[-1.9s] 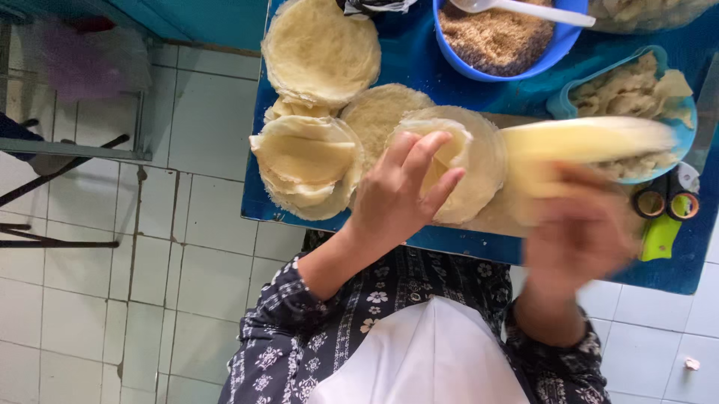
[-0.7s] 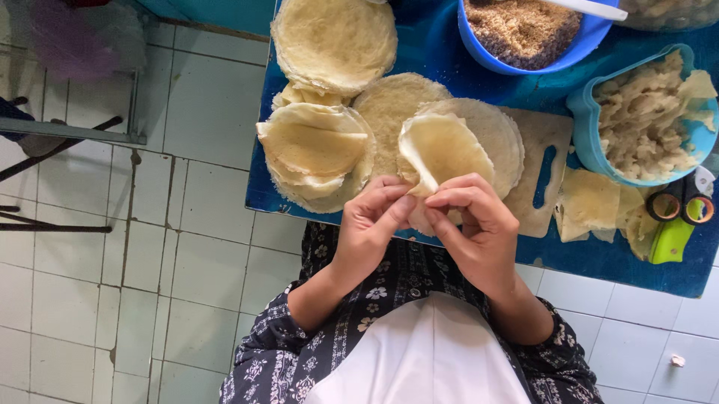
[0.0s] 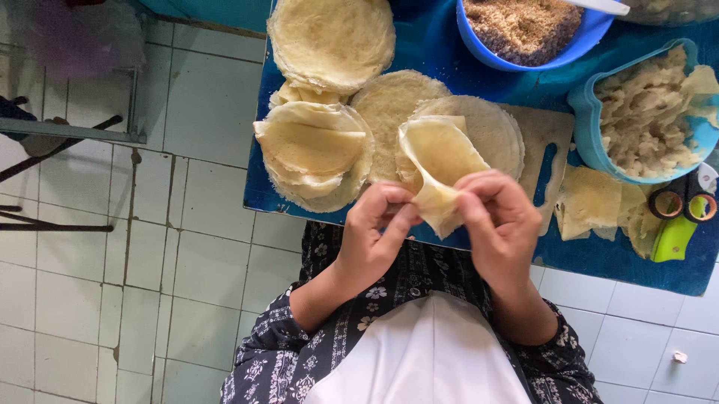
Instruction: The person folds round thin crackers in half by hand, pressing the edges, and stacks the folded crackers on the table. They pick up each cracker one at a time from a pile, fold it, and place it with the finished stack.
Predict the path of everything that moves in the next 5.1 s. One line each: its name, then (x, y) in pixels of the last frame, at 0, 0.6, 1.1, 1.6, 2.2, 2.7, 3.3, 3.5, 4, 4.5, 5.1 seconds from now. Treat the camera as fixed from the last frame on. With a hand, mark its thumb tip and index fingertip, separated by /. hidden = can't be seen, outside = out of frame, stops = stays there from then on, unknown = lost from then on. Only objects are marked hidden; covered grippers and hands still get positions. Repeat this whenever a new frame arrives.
thin round pale wrapper: (438, 171) (421, 212) (328, 206) (211, 212) (311, 138) (307, 142) stops
thin round pale wrapper: hidden (447, 186) (477, 194) (303, 176) (346, 169) stops
thin round pale wrapper: (447, 121) (447, 121) (447, 121) (447, 121) (441, 148) (478, 187) (492, 178) (518, 194) (452, 156) (465, 173) (499, 178)
left hand: (408, 211)/(410, 204) (414, 211)/(419, 182) (258, 189)/(268, 155) (170, 210)/(171, 197) (305, 130)/(288, 100) (446, 186)/(443, 153) (459, 193)/(450, 123) (456, 175)/(468, 138) (431, 196)/(426, 175) (461, 210)/(454, 191) (469, 235)/(470, 199)
right hand: (466, 196)/(465, 197) (469, 205)/(456, 181) (570, 167)/(549, 148) (330, 159)/(320, 137) (436, 184)/(445, 173) (519, 167)/(525, 164) (552, 185)/(543, 173) (594, 172)/(589, 169) (454, 197)/(465, 181) (486, 206)/(479, 198) (540, 203)/(527, 197)

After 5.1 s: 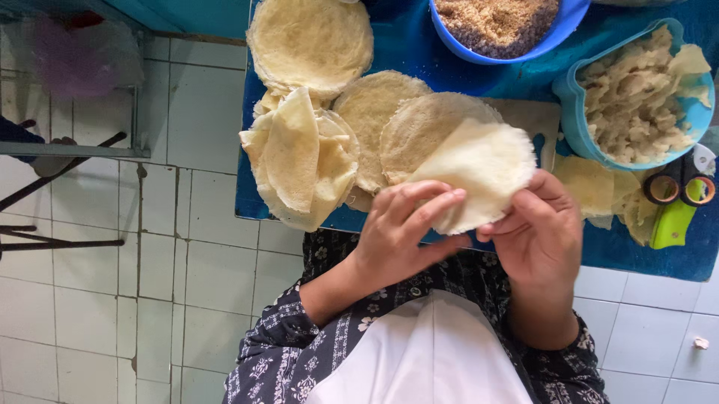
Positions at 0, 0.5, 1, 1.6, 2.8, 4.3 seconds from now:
thin round pale wrapper: (477, 174) (428, 157) (428, 158) (430, 155) (429, 162) (430, 190)
left hand: (453, 232)/(450, 197) (398, 190)/(409, 181) (406, 206)/(404, 177) (411, 203)/(402, 168) (410, 194)/(400, 165) (395, 203)/(395, 201)
right hand: (525, 196)/(511, 191) (423, 204)/(427, 188) (418, 206)/(425, 192) (427, 206)/(433, 193) (439, 199)/(435, 190) (470, 183)/(468, 178)

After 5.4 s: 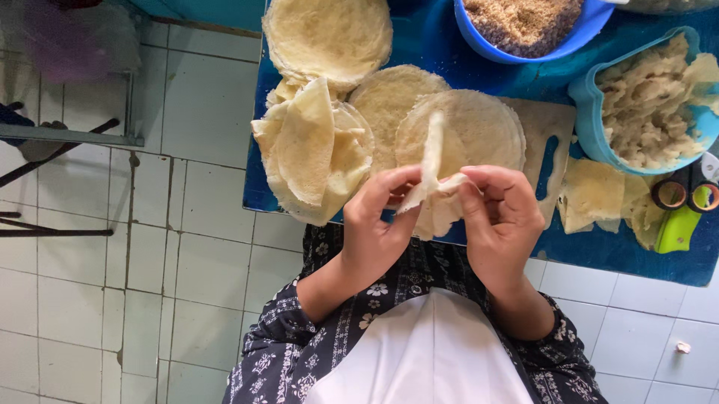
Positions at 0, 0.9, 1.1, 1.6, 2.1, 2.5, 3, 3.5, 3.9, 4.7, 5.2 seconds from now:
thin round pale wrapper: (433, 180) (441, 182) (440, 190) (424, 211) (169, 210) (299, 119) (308, 137) stops
thin round pale wrapper: hidden hidden hidden (451, 186) (500, 110) (333, 175) hidden hidden hidden hidden hidden
thin round pale wrapper: hidden hidden hidden hidden hidden (444, 147) (450, 140) (510, 144) (464, 155) (506, 188) (543, 126)
thin round pale wrapper: hidden hidden hidden hidden hidden hidden hidden (447, 153) (445, 172) (430, 164) (383, 132)
left hand: (422, 194)/(419, 167) (379, 170)/(394, 161) (377, 176)/(399, 162) (396, 183)/(401, 177) (119, 194)/(127, 185) (335, 154)/(307, 110) (406, 187)/(397, 158) (428, 170)/(439, 162) (428, 168)/(429, 155) (417, 161)/(425, 140) (350, 167)/(340, 138)
right hand: (460, 187)/(466, 173) (513, 153)/(493, 137) (513, 153)/(488, 139) (457, 190)/(451, 170) (481, 122)/(496, 110) (362, 202)/(354, 181) (461, 167)/(461, 171) (545, 158)/(531, 154) (511, 198)/(504, 179) (517, 217)/(527, 193) (524, 187)/(552, 166)

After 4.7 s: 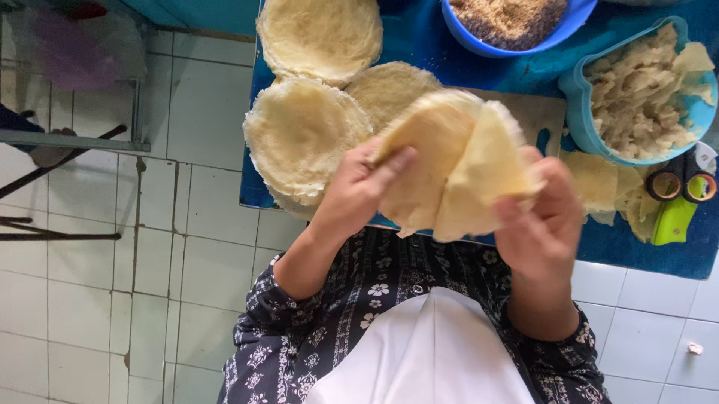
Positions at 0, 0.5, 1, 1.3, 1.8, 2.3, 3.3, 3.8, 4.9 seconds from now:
thin round pale wrapper: (485, 174) (521, 114) (494, 102) stops
thin round pale wrapper: (418, 157) (374, 128) (468, 185) (454, 185) (429, 188) (414, 178) (433, 165) (421, 177) (247, 135)
thin round pale wrapper: hidden hidden hidden hidden hidden hidden hidden (450, 182) (301, 159)
thin round pale wrapper: hidden hidden hidden hidden (468, 188) (495, 185) (502, 128) stops
left hand: (405, 154)/(413, 133) (341, 162)/(331, 134) (458, 213)/(470, 181) (460, 234)/(449, 195) (410, 199)/(412, 197) (352, 180)/(366, 175) (427, 198)/(430, 187) (409, 195)/(403, 154) (259, 166)/(226, 137)
right hand: (503, 207)/(512, 182) (512, 178)/(538, 156) (488, 200)/(490, 191) (467, 214)/(473, 202) (495, 200)/(498, 190) (543, 185)/(539, 170) (448, 181)/(459, 171) (480, 177)/(482, 165) (354, 120)/(342, 92)

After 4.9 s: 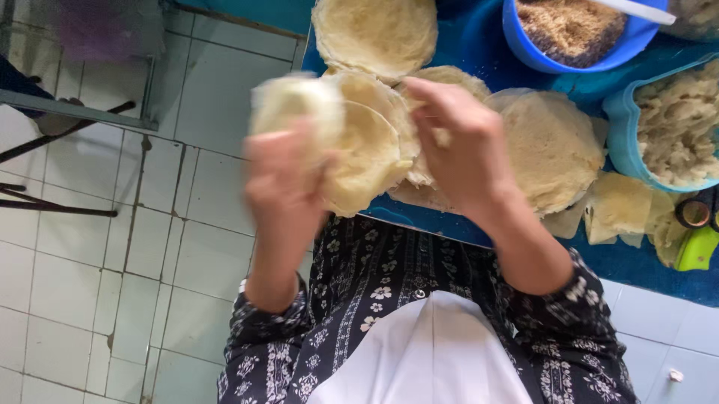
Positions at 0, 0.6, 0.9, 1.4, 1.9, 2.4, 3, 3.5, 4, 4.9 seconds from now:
thin round pale wrapper: (294, 123) (349, 133) (349, 133) (349, 133) (349, 133) (349, 133) (349, 133) (349, 133) (349, 133) hidden
thin round pale wrapper: (545, 148) (547, 144) (552, 145) (552, 139) (532, 150) (522, 159) (527, 172) (523, 177) (501, 176) (243, 198)
thin round pale wrapper: hidden hidden hidden hidden hidden hidden hidden (532, 201) (526, 176) (359, 134)
left hand: (320, 154)/(291, 122) (449, 180)/(449, 169) (473, 171)/(466, 170) (495, 187)/(489, 184) (521, 194)/(519, 172) (492, 186)/(496, 183) (494, 183)/(493, 182) (509, 181)/(514, 150) (481, 176)/(487, 167) (189, 200)/(204, 160)
right hand: (416, 119)/(411, 89) (514, 198)/(523, 182) (530, 191)/(542, 184) (563, 189)/(566, 188) (524, 191)/(524, 187) (514, 202)/(523, 186) (548, 189)/(550, 185) (581, 187)/(582, 187) (540, 178)/(545, 166) (381, 112)/(380, 81)

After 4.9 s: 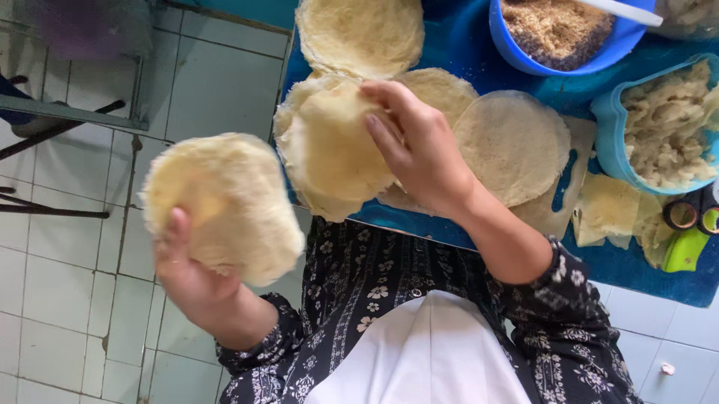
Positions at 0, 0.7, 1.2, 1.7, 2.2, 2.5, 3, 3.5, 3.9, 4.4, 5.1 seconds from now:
thin round pale wrapper: (508, 148) (470, 164) (471, 169) (469, 175) (457, 193) (459, 177) (344, 201) (175, 215) (411, 162) (494, 189) (473, 177)
thin round pale wrapper: hidden hidden hidden hidden hidden (489, 174) (488, 182) (338, 191) (339, 142) stops
thin round pale wrapper: (225, 208) (363, 122) (363, 122) (363, 122) (363, 122) (363, 122) (363, 122) (363, 122) hidden hidden hidden
left hand: (168, 211)/(184, 168) (458, 204)/(454, 174) (463, 204)/(466, 195) (452, 203)/(455, 195) (447, 185)/(461, 174) (438, 181)/(449, 155) (296, 190)/(301, 164) (129, 233)/(125, 195) (370, 198)/(397, 160) (493, 212)/(493, 189) (457, 202)/(465, 194)
right hand: (365, 118)/(363, 86) (486, 204)/(481, 198) (497, 209)/(499, 204) (485, 199)/(494, 185) (504, 199)/(510, 191) (534, 191)/(525, 163) (572, 172)/(572, 162) (356, 138)/(345, 122) (430, 204)/(443, 179) (525, 211)/(518, 209) (482, 228)/(504, 208)

